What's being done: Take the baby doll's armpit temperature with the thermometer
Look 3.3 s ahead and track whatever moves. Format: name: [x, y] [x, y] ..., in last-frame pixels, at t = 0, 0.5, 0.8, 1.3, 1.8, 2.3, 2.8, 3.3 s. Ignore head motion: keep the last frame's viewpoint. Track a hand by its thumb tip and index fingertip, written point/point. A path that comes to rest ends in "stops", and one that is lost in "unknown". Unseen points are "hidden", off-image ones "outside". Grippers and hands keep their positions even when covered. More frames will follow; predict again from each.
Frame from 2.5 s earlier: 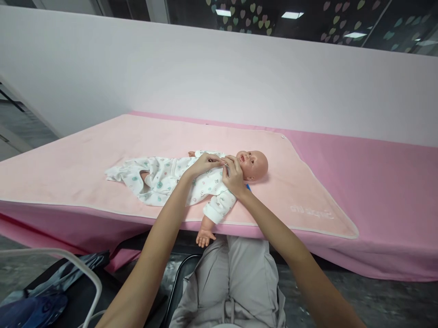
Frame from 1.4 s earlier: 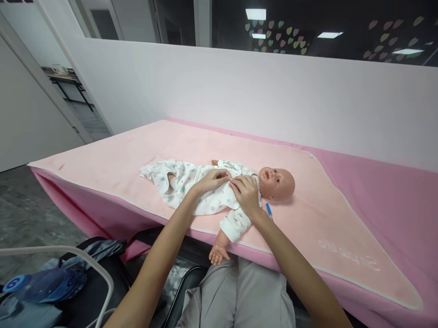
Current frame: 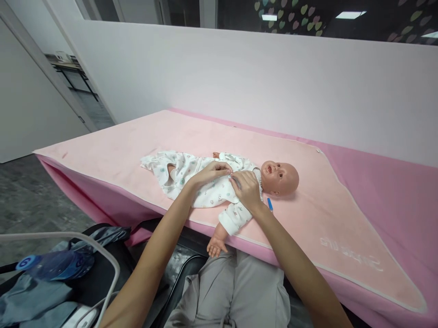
left hand: [232, 172]/[233, 175] [232, 172]/[232, 175] [233, 174]/[233, 177] [232, 174]/[233, 175] [229, 169]/[231, 171] [213, 178]/[215, 178] [216, 182]/[215, 177] [214, 180]/[211, 178]
right hand: [232, 178]/[230, 178] [231, 179]/[231, 179] [232, 178]/[232, 174] [241, 176]/[236, 175] stops

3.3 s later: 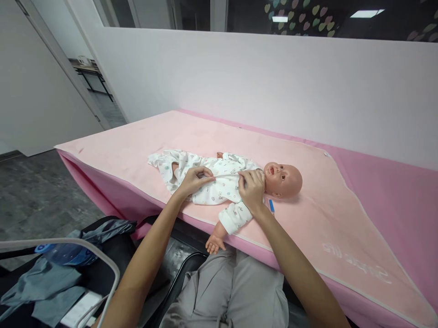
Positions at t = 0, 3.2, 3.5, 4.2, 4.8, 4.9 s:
thermometer with blue tip: [272, 209] [272, 209] [272, 209] [278, 197] hidden hidden

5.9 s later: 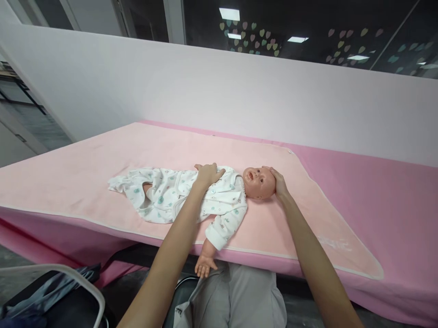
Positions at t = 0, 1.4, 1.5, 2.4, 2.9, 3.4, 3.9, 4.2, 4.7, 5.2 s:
thermometer with blue tip: hidden hidden hidden hidden hidden hidden hidden hidden [236, 166] [236, 155]
left hand: [223, 169]/[214, 171] [223, 169]/[214, 170] [223, 169]/[214, 170] [223, 168]/[214, 170] [219, 164]/[215, 163] [227, 174]/[226, 176] [219, 165]/[220, 167] [220, 164]/[220, 169] [225, 165]/[221, 176] [216, 160]/[216, 156]
right hand: [269, 167]/[262, 168] [272, 169]/[269, 164] [272, 169]/[267, 166] [271, 169]/[265, 170] [271, 169]/[265, 169] [279, 166]/[276, 162] [228, 168]/[226, 171] [232, 169]/[227, 171] [241, 162]/[240, 164] [254, 148]/[254, 147]

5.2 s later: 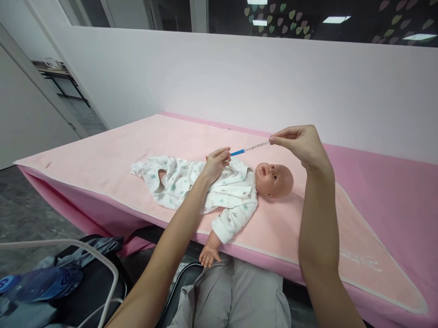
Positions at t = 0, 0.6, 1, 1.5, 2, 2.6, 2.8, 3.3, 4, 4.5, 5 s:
thermometer with blue tip: [250, 149] [266, 184] [265, 216] hidden hidden hidden hidden hidden hidden hidden hidden
left hand: [228, 152]/[229, 148] [246, 170]/[246, 172] [246, 177]/[247, 175] [242, 170]/[245, 169] [245, 174]/[248, 173] [244, 183]/[250, 173] [242, 179]/[247, 174] [242, 176]/[248, 173] [243, 175]/[248, 174] [244, 174]/[247, 174] [241, 180]/[248, 174]
right hand: [271, 140]/[271, 140] [284, 178]/[284, 182] [274, 230]/[272, 235] [242, 178]/[236, 178] [248, 181]/[243, 177] [246, 180]/[242, 176] [245, 179]/[240, 176] [248, 180]/[242, 177] [246, 181]/[243, 180] [248, 180]/[243, 179] [247, 179]/[245, 175]

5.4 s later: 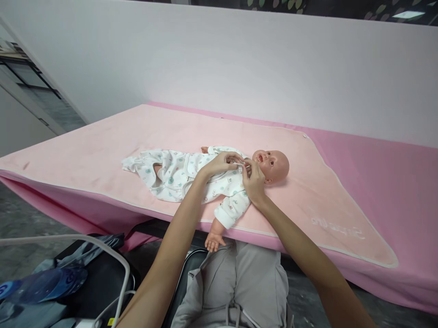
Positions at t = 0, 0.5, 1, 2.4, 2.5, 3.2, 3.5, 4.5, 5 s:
left hand: [239, 168]/[245, 163] [242, 168]/[245, 163] [239, 169]/[245, 161] [220, 181]/[224, 170] [220, 182]/[223, 170] [222, 175]/[224, 172] [221, 175]/[223, 172] [214, 173]/[217, 169] [207, 179]/[208, 173]
right hand: [245, 166]/[242, 162] [246, 166]/[244, 163] [245, 166]/[244, 163] [227, 174]/[224, 174] [227, 173]/[224, 174] [228, 171]/[225, 172] [228, 171]/[225, 173] [224, 173]/[224, 165] [207, 177]/[207, 177]

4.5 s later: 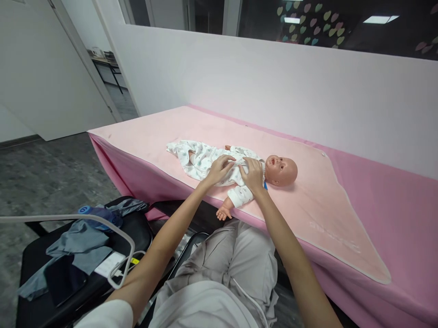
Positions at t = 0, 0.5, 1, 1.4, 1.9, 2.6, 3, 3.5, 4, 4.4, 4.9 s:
thermometer with blue tip: [266, 186] [266, 186] [266, 186] [266, 186] [266, 186] [266, 186] [266, 186] [272, 193] [279, 196] [385, 192] hidden
left hand: [233, 162]/[236, 160] [227, 167]/[228, 163] [224, 166]/[227, 165] [225, 166]/[227, 163] [224, 166]/[226, 165] [224, 165]/[227, 164] [221, 167]/[225, 162] [217, 164]/[223, 164] stops
right hand: [241, 165]/[242, 159] [227, 166]/[226, 166] [228, 165]/[227, 166] [229, 163]/[228, 164] [229, 164]/[227, 165] [230, 164]/[228, 164] [237, 163]/[234, 163] [277, 206]/[276, 207] [279, 191]/[272, 200] [319, 160]/[296, 178] [288, 160]/[284, 175]

